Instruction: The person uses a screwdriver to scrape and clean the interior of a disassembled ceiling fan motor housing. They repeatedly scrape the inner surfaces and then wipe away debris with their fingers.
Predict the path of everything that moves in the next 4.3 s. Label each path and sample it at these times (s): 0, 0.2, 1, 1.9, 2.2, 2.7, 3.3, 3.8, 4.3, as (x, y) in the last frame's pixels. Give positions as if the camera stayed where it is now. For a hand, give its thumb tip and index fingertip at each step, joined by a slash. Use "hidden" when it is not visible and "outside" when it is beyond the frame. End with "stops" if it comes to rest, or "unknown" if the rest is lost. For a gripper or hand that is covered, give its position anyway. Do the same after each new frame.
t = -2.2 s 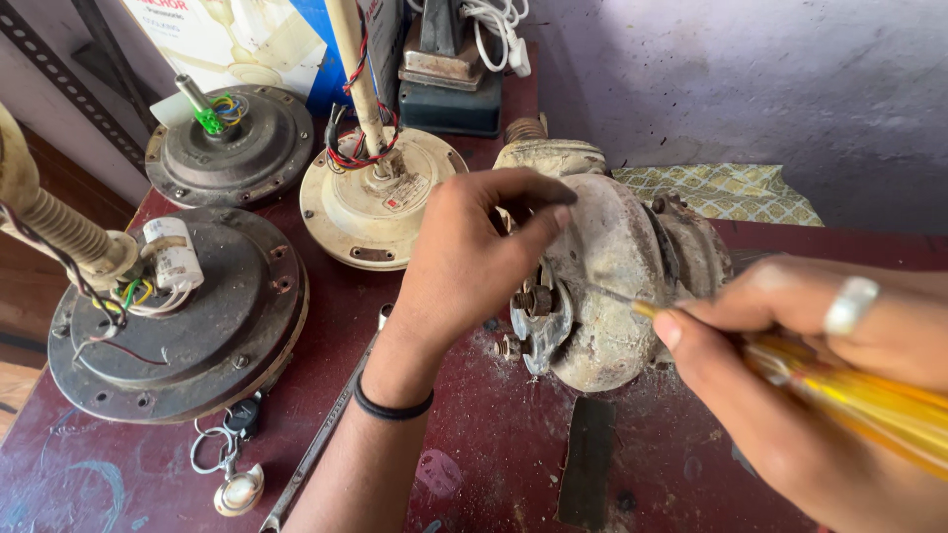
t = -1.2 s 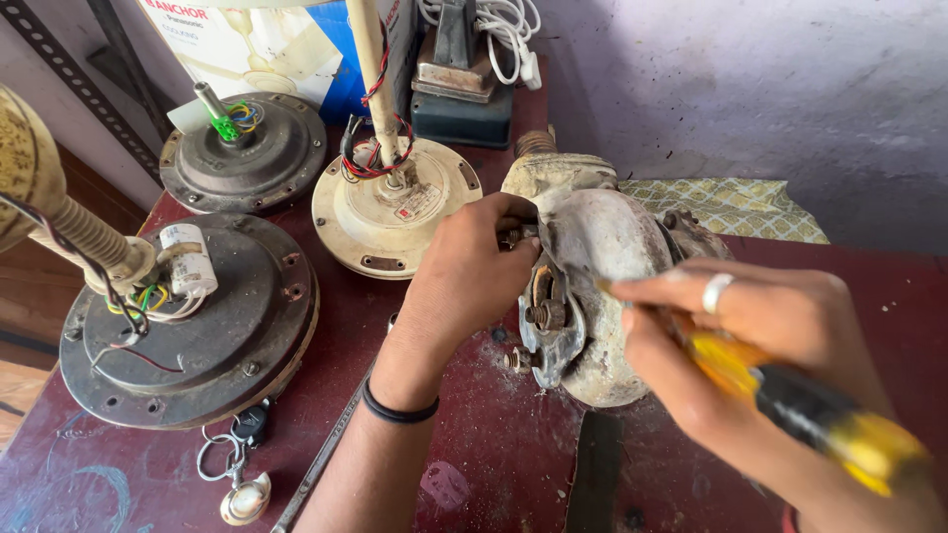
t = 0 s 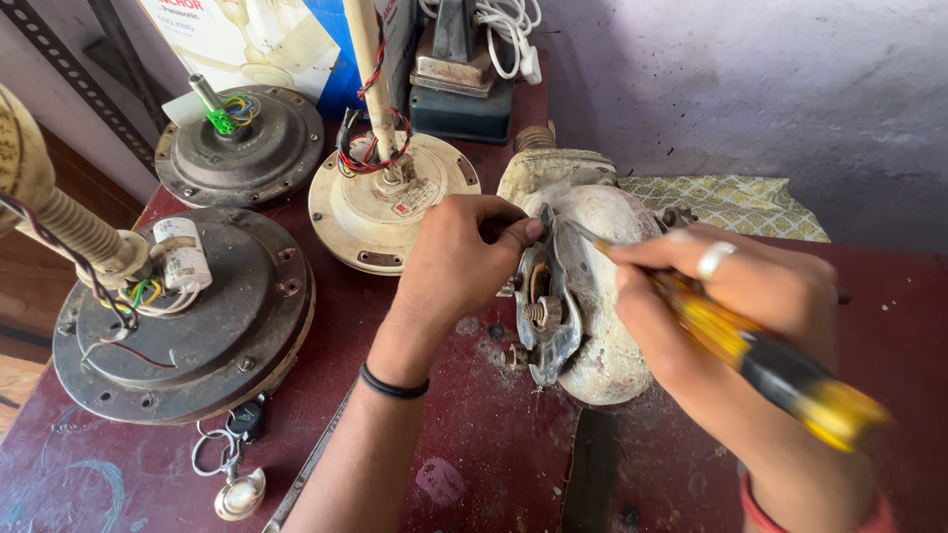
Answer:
yellow-handled screwdriver: (704, 318) (669, 307) (711, 504) (744, 485) (720, 466) (725, 495) (699, 521) (685, 484) (675, 507)
left hand: (538, 222)/(526, 222) (541, 207)/(529, 215) (542, 220)/(543, 174) (545, 213)/(536, 181) (551, 186)/(548, 168) (550, 185)/(547, 172) stops
right hand: (623, 271)/(621, 251) (606, 268)/(609, 250) (655, 422)/(649, 393) (689, 402)/(676, 387) (671, 401)/(662, 386) (668, 396)/(661, 382) (656, 443)/(658, 425) (632, 417)/(634, 400) (642, 445)/(646, 434)

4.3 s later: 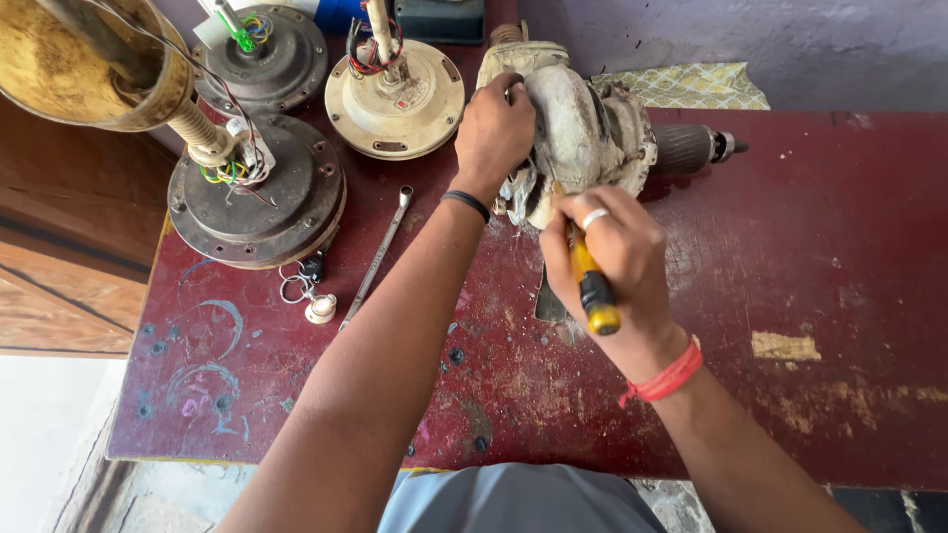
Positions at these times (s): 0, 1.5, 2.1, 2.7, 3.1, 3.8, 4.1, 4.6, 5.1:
yellow-handled screwdriver: (578, 252) (585, 237) (573, 247) (575, 239) (573, 226) (582, 250) (593, 235) (595, 245) (597, 196)
right hand: (561, 222)/(563, 215) (555, 195)/(559, 188) (553, 225)/(563, 216) (552, 215)/(559, 207) (555, 212)/(560, 204) (551, 208)/(557, 198) (562, 196)/(567, 188) (571, 208)/(571, 203) (568, 185)/(569, 179)

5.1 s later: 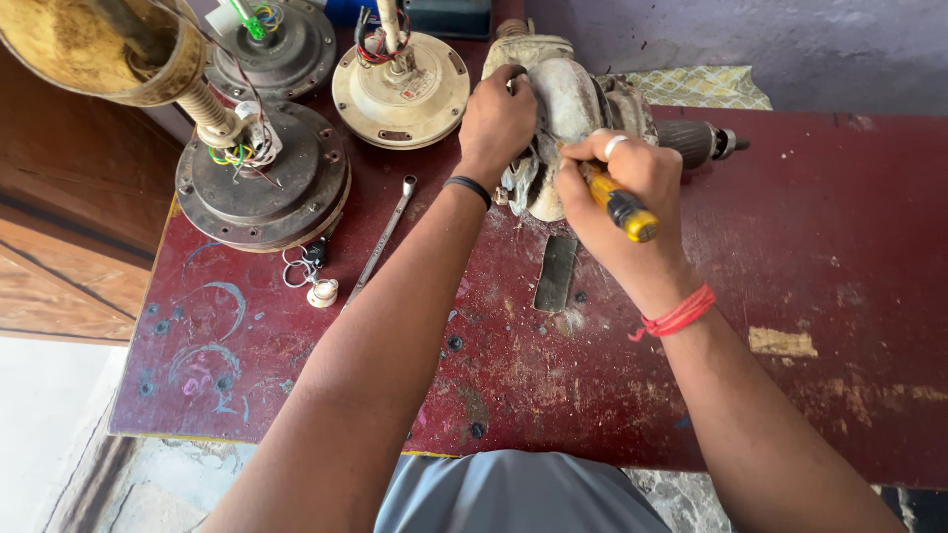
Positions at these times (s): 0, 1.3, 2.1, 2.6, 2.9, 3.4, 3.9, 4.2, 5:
yellow-handled screwdriver: (595, 182) (568, 236) (530, 268) (537, 277) (538, 275) (544, 217) (541, 214) (540, 219) (547, 278)
left hand: (524, 80)/(520, 74) (540, 182)/(555, 198) (539, 195)/(559, 206) (546, 205)/(556, 228) (549, 204)/(563, 224) (552, 213)/(551, 220) (553, 216)/(544, 215) (546, 220)/(550, 228) (557, 190)/(565, 214)
right hand: (568, 171)/(569, 165) (558, 224)/(559, 193) (568, 103)/(558, 83) (562, 95)/(546, 88) stops

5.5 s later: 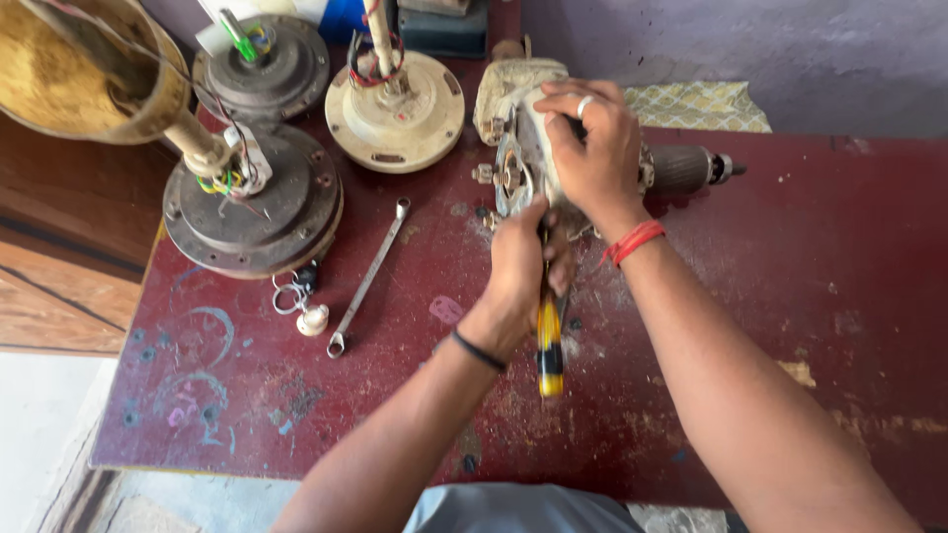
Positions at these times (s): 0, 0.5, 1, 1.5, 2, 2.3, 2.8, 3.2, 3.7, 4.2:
yellow-handled screwdriver: (547, 296) (552, 298) (552, 299) (562, 291) (556, 305) (552, 305) (553, 303) (532, 238) (668, 75) (560, 44)
left hand: (538, 195)/(549, 220) (537, 197)/(548, 221) (538, 195)/(547, 218) (539, 196)/(548, 216) (535, 200)/(547, 228) (535, 198)/(545, 227) (539, 192)/(551, 222) (480, 129)/(505, 142) (543, 178)/(519, 120) (546, 195)/(538, 159)
right hand: (555, 114)/(540, 110) (554, 110)/(540, 104) (554, 109)/(540, 106) (554, 109)/(538, 102) (554, 108)/(539, 103) (555, 108)/(540, 101) (556, 103)/(542, 96) (543, 213)/(529, 185) (620, 95)/(609, 97) (537, 76)/(555, 73)

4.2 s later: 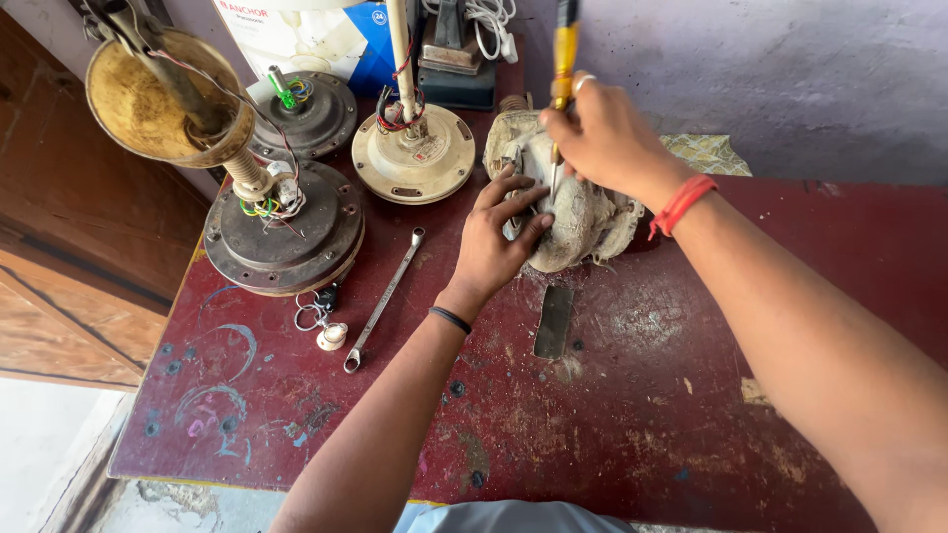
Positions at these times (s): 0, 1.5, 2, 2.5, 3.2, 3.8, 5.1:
yellow-handled screwdriver: (561, 96) (550, 107) (526, 115) (531, 106) (544, 102) (538, 118) (529, 112)
left hand: (550, 220)/(543, 190) (562, 238)/(535, 186) (557, 233)/(530, 185) stops
right hand: (543, 121)/(557, 119) (531, 159)/(546, 118) (525, 162)/(537, 125) stops

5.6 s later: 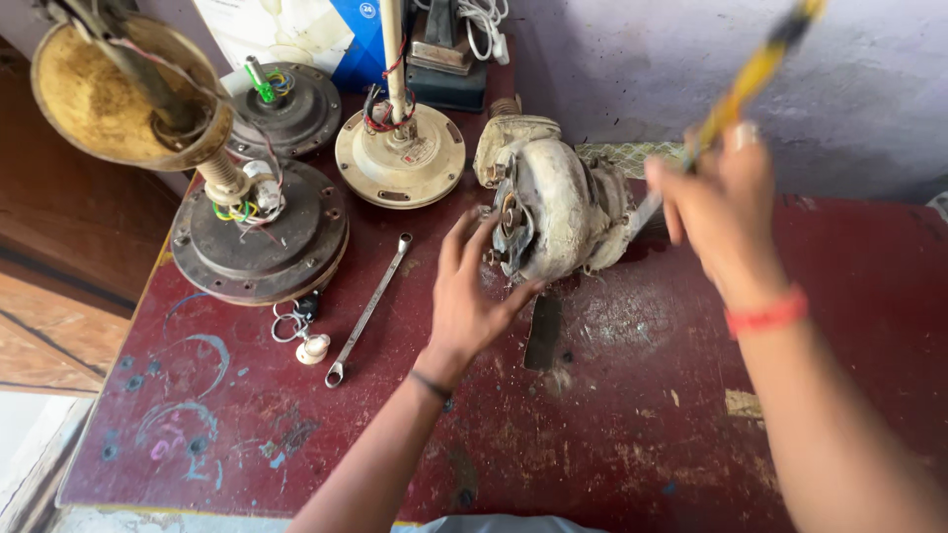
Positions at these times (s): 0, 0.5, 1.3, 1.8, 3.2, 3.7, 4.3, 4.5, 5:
yellow-handled screwdriver: (714, 126) (663, 338) (651, 344) stops
dark strip of sandpaper: (542, 332) (569, 315) (576, 229) (584, 215) (558, 219) (551, 210) (552, 227) (550, 226) (559, 234)
left hand: (538, 280)/(498, 224) (562, 334)/(544, 307) (560, 224)/(550, 199) (562, 216)/(553, 200) (538, 217)/(525, 209) stops
right hand: (643, 170)/(675, 152) (649, 361)/(668, 356) (564, 336)/(569, 343) (580, 296)/(587, 273) (547, 308)/(583, 220) (544, 301)/(565, 191) (546, 279)/(567, 184) (547, 275)/(572, 192) (554, 264)/(566, 192)

